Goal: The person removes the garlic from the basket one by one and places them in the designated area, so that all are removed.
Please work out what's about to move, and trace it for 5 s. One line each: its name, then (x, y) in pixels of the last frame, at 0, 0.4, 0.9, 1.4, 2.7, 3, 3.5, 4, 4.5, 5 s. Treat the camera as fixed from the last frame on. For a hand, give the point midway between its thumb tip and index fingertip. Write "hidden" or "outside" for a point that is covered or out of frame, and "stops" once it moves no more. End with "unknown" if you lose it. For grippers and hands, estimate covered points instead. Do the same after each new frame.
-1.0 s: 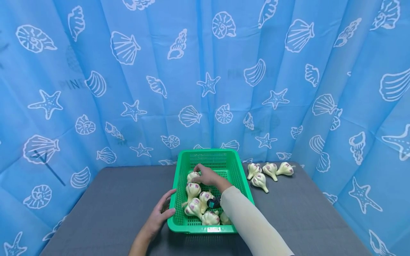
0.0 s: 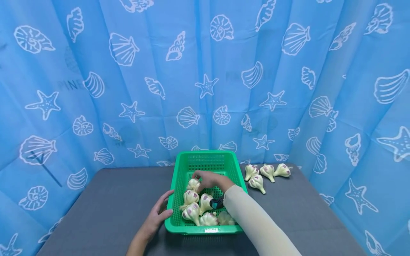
white garlic bulb with purple streaks: (193, 185) (196, 187) (201, 184) (205, 176) (219, 165) (225, 162) (236, 160) (250, 164) (261, 168) (270, 173)
right hand: (198, 185) (200, 189) (205, 184) (209, 175) (224, 164) (230, 161) (241, 161) (256, 165) (267, 169) (275, 173)

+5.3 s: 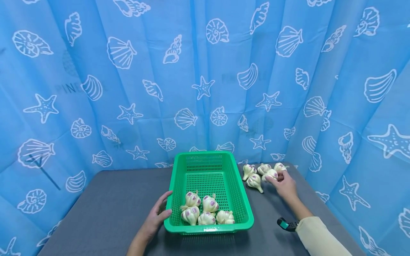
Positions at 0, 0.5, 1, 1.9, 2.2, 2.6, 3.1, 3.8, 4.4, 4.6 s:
white garlic bulb with purple streaks: (271, 176) (272, 181) (270, 182) stops
right hand: (275, 175) (277, 181) (276, 181) (274, 180) (273, 181) (273, 182) (277, 182) (278, 171) (264, 156) (258, 154)

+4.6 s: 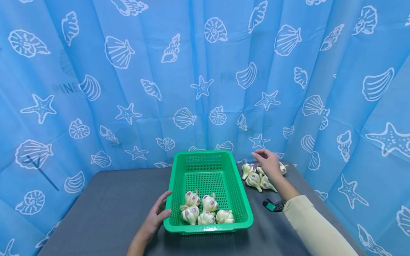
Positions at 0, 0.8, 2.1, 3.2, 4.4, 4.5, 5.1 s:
right hand: (257, 153) (231, 155) (208, 181) (204, 202) (205, 199) (207, 197) (212, 191)

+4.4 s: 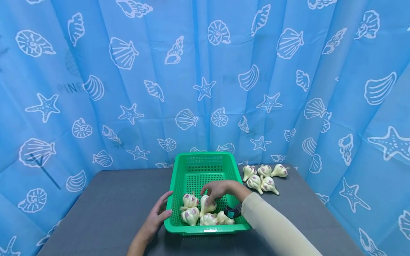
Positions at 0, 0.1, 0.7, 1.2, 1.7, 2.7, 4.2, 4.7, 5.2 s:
white garlic bulb with purple streaks: (208, 203) (209, 203) (213, 198) (215, 191) (218, 178) (239, 155) (280, 169) (288, 177) (287, 183)
right hand: (206, 200) (207, 199) (213, 192) (217, 186) (222, 175) (243, 153) (286, 166) (293, 176) (293, 181)

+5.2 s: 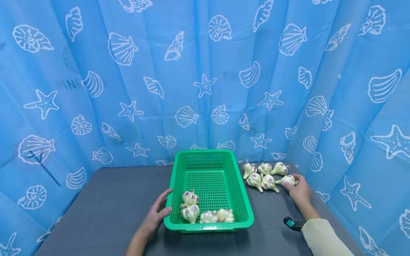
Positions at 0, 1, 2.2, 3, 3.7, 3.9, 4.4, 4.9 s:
right hand: (294, 180) (292, 181) (283, 163) (255, 157) (233, 160) (229, 162) (219, 171) (211, 179)

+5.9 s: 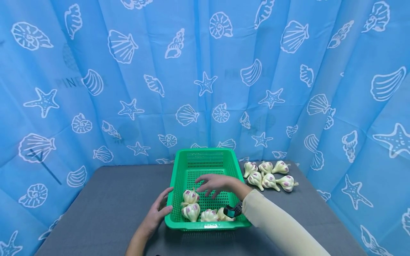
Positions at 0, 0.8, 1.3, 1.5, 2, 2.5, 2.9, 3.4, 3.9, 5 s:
white garlic bulb with purple streaks: (190, 197) (190, 197) (190, 196) (190, 196) (193, 194) (199, 189) (203, 185) (207, 179) (213, 171) (233, 162)
right hand: (199, 187) (192, 194) (191, 196) (191, 196) (196, 193) (201, 187) (206, 184) (210, 177) (216, 170) (237, 159)

